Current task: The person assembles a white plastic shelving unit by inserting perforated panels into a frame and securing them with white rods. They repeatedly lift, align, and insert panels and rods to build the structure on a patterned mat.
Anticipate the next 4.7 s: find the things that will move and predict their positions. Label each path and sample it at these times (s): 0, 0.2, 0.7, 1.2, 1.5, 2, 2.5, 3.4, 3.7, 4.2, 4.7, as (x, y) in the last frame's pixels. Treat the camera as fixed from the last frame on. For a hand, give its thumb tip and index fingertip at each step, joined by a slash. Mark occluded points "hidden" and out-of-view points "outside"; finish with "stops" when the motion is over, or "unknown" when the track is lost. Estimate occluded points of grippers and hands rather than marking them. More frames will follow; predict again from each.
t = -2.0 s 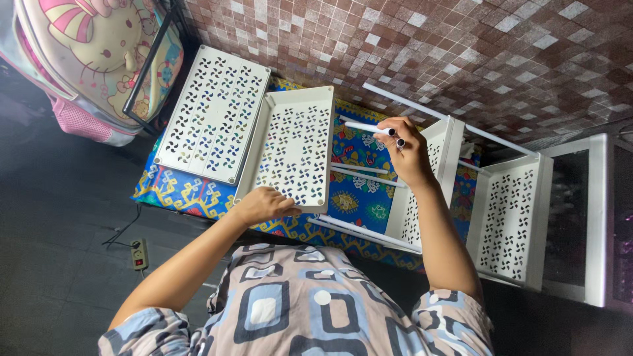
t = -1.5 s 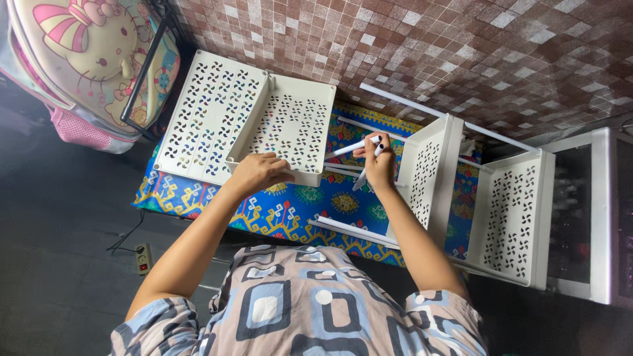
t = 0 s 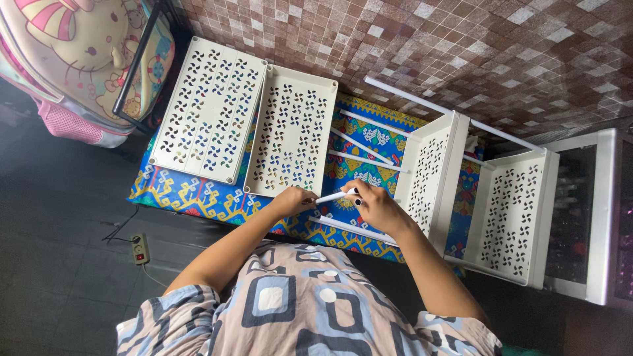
white rod: (334, 196) (337, 200) (350, 163) (331, 193) (337, 194) (336, 199) (329, 203) (326, 209) (309, 210) (293, 188) (286, 187)
white rod: (359, 203) (357, 210) (406, 190) (389, 200) (385, 200) (380, 202) (380, 200) (371, 199) (366, 95) (383, 100) (366, 123)
left hand: (313, 207)/(317, 201) (313, 206)/(316, 199) (311, 187)/(315, 171) (329, 191)/(328, 184) (332, 201)/(333, 196) (312, 209)/(318, 200) (310, 208)/(313, 203) (309, 218)/(309, 211) (298, 221)/(300, 214) (299, 213)/(299, 210) (295, 213)/(294, 208)
right hand: (350, 199)/(347, 190) (346, 206)/(351, 199) (390, 172)/(391, 168) (334, 195)/(333, 164) (328, 196)/(330, 184) (344, 212)/(341, 205) (332, 211)/(331, 207) (329, 226)/(321, 208) (378, 98)/(374, 105) (405, 110)/(392, 115) (358, 123)/(353, 126)

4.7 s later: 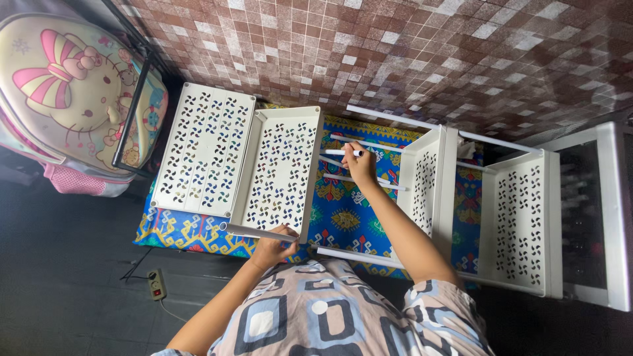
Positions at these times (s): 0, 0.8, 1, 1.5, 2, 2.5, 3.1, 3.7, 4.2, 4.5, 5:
white perforated tray: (279, 173) (279, 183) (276, 187) (277, 190) (275, 190) (285, 196) (288, 191) (288, 175) stops
white rod: (259, 232) (299, 253) (301, 264) (299, 262) (302, 264) (308, 244) stops
white rod: (342, 152) (360, 138) (347, 133) (329, 122) (329, 116) (326, 119) (328, 91) stops
white rod: (334, 162) (334, 162) (334, 162) (334, 162) (334, 162) (334, 162) (340, 139) (276, 107) (252, 94) (246, 92) (248, 73)
left hand: (295, 242)/(293, 237) (299, 256)/(298, 249) (298, 262)/(297, 254) (303, 263)/(301, 256) (303, 261)/(303, 254) (313, 188)/(309, 156) (316, 183)/(314, 150) (288, 217)/(278, 189) (293, 216)/(279, 188) (295, 215)/(280, 187) (294, 213)/(281, 183)
right hand: (347, 145)/(343, 149) (363, 143)/(366, 141) (351, 131)/(356, 131) (332, 116)/(334, 117) (333, 107)/(334, 110) (334, 115)/(335, 112) (349, 148)/(352, 139) (313, 115)/(315, 107) (271, 92)/(275, 89) (262, 94)/(266, 90) (254, 84)/(263, 82)

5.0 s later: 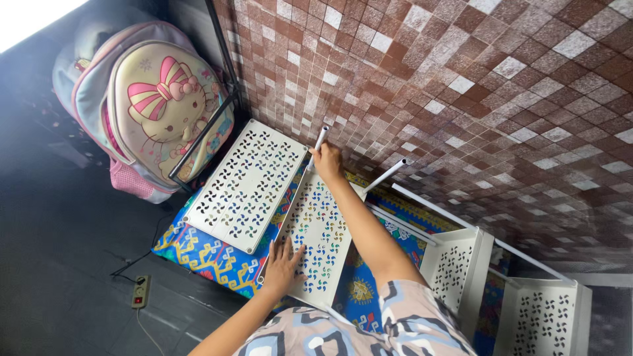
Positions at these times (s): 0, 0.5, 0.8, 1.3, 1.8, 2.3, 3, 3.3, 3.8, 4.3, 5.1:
white perforated tray: (315, 235) (317, 236) (321, 236) (320, 234) (319, 231) (318, 225) (321, 237) (325, 252) (350, 258) (354, 265) (343, 263)
white rod: (336, 314) (336, 314) (336, 314) (336, 314) (336, 314) (336, 314) (349, 317) (342, 303) (256, 255) (257, 263) (245, 277)
white rod: (385, 176) (385, 176) (385, 176) (385, 176) (385, 176) (385, 176) (394, 187) (399, 184) (370, 171) (366, 186) (348, 176)
white rod: (318, 146) (324, 151) (324, 151) (324, 151) (324, 151) (324, 151) (331, 153) (328, 161) (335, 199) (339, 215) (331, 200)
white rod: (387, 272) (387, 272) (406, 268) (353, 283) (240, 342) (205, 342) (272, 298) (270, 296) (281, 327) (294, 330) (317, 343)
white two-tier shelf frame: (497, 299) (497, 299) (497, 299) (497, 299) (497, 299) (497, 299) (497, 299) (497, 299) (499, 352) (499, 350) (497, 347)
left hand: (306, 279)/(304, 246) (305, 280)/(303, 247) (307, 270)/(309, 248) (269, 281)/(265, 264) (268, 272)/(264, 258) (268, 272)/(264, 261) (298, 299)/(306, 295) (293, 316)/(304, 312) (296, 323)/(293, 315) (303, 328)/(300, 326) (298, 329)/(297, 308)
right hand: (312, 150)/(319, 151) (366, 234)/(372, 219) (384, 259)/(390, 237) (358, 237)/(363, 233) (286, 265)/(283, 260) (264, 273)/(256, 272) (385, 314)/(385, 298) (403, 354)/(404, 339) outside/(382, 355) outside (335, 284)/(366, 257)

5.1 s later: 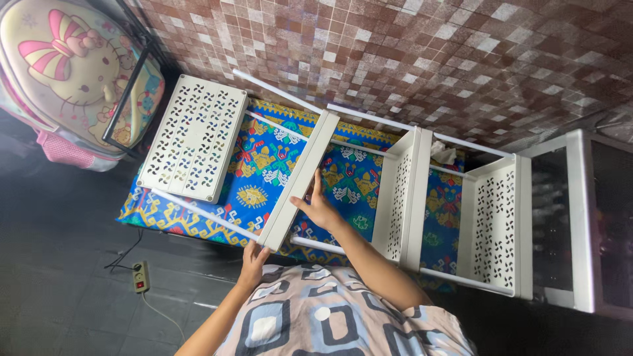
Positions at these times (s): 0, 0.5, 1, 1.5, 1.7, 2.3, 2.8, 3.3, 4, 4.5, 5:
white perforated tray: (300, 180) (296, 182) (295, 164) (306, 172) (303, 182) (303, 182) (303, 182) (303, 182) (303, 182) (306, 193) (303, 197)
white perforated tray: (194, 137) (194, 137) (194, 137) (194, 137) (194, 137) (217, 143) (230, 150) (219, 145) (174, 126) (162, 112) (176, 115)
white rod: (205, 214) (184, 210) (179, 240) (203, 222) (214, 215) (214, 215) (214, 215) (214, 215) (214, 215) (249, 232) (230, 220)
white rod: (278, 91) (290, 88) (243, 53) (265, 82) (270, 80) (270, 80) (270, 80) (270, 80) (270, 80) (348, 122) (343, 125)
white rod: (277, 126) (279, 122) (237, 84) (262, 116) (268, 111) (268, 111) (268, 111) (268, 111) (268, 111) (303, 103) (301, 107)
white rod: (208, 216) (205, 214) (205, 217) hidden hidden hidden hidden hidden hidden (200, 184) (192, 180)
white two-tier shelf frame: (447, 210) (447, 210) (453, 213) (458, 214) (460, 214) (450, 214) (451, 214) (446, 216) stops
left hand: (271, 246)/(268, 231) (277, 213)/(256, 202) (305, 205)/(286, 187) (314, 203)/(292, 177) (214, 156)/(194, 139) (180, 174)/(173, 179) (209, 180)/(205, 182) (195, 168)/(187, 165) (149, 162)/(130, 143) (139, 150)/(114, 124) (177, 182)/(157, 165)
right hand: (294, 199)/(320, 168) (411, 203)/(447, 182) (403, 217)/(420, 192) (407, 217)/(424, 190) (409, 217)/(426, 190) (406, 216)/(423, 191) (407, 212)/(424, 188) (290, 169)/(285, 153) (226, 195)/(217, 160) (277, 270)/(265, 237) (232, 241)/(237, 229)

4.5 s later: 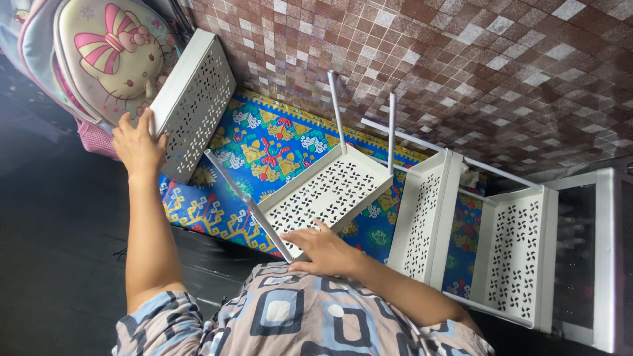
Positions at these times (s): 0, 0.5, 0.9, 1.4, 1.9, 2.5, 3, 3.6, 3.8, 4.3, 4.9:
white perforated tray: (324, 198) (322, 202) (315, 185) (315, 171) (318, 167) (324, 160) (320, 160) (324, 167) (326, 169) (327, 170) (331, 173)
white perforated tray: (193, 104) (207, 108) (191, 108) stops
white rod: (268, 229) (251, 216) (233, 193) (214, 202) (223, 200) (235, 204) (230, 202) (235, 215) stops
white rod: (392, 133) (385, 135) (313, 87) (286, 85) (293, 82) (298, 83) (297, 84) (297, 90) (298, 91) (301, 91) (303, 93)
white rod: (337, 111) (334, 114) (282, 116) (276, 119) (287, 115) (292, 121) (290, 122) (293, 123) (294, 124) (298, 125) (300, 125)
white rod: (228, 178) (221, 173) (213, 206) (206, 208) (224, 213) (241, 217) (240, 215) hidden hidden hidden hidden
left hand: (167, 138)/(149, 110) (201, 173)/(187, 154) (168, 163)/(149, 143) (141, 153)/(111, 141) (289, 244)/(286, 224) (301, 238)/(305, 234) (296, 237)/(301, 233) (301, 247)/(305, 235) (302, 238)/(305, 221) (301, 232)/(307, 234) (304, 234)/(309, 236)
right hand: (293, 270)/(284, 236) (252, 237)/(257, 225) (233, 206)/(236, 192) (218, 216)/(220, 201) (334, 243)/(340, 217) (342, 252)/(341, 246) (341, 250)/(341, 245) (339, 253)/(340, 248) stops

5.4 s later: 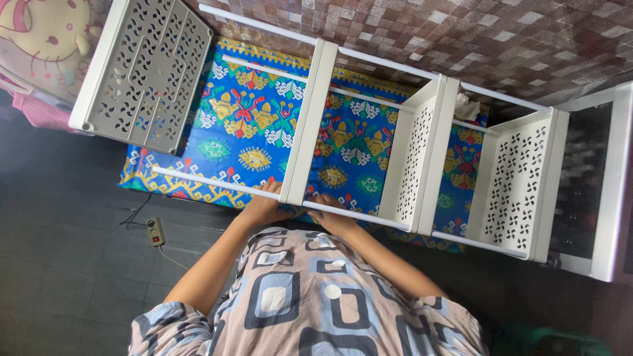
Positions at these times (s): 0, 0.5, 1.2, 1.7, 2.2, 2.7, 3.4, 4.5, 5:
white perforated tray: (310, 122) (308, 124) (309, 131) (304, 133) (306, 128) (303, 129) (301, 128) (310, 125) (311, 127)
white rod: (216, 183) (214, 183) (217, 190) (189, 194) (177, 190) (165, 192) (163, 194) (185, 182) (186, 182)
white rod: (264, 69) (264, 70) (266, 71) (258, 64) (263, 52) (263, 52) (263, 53) (270, 46) (269, 46)
white rod: hidden hidden hidden (263, 196) (266, 188) (265, 190) (266, 188) (268, 182) (270, 184)
white two-tier shelf frame: (465, 170) (464, 171) (469, 171) (462, 164) (465, 155) (464, 157) (464, 153) (471, 149) (470, 153)
left hand: (289, 217)/(290, 187) (287, 202)/(291, 197) (247, 249)/(256, 250) (307, 86)/(304, 75) (311, 68)/(311, 61) (316, 74)/(313, 69) (312, 71)/(310, 68) (329, 51)/(329, 51) (331, 53)/(332, 50)
right hand: (309, 217)/(311, 203) (303, 208)/(305, 198) (340, 241)/(331, 235) (330, 81)/(331, 76) (333, 81)/(325, 74) (332, 79)/(325, 74) (328, 82)/(324, 76) (351, 47)/(352, 39) (348, 49)/(350, 44)

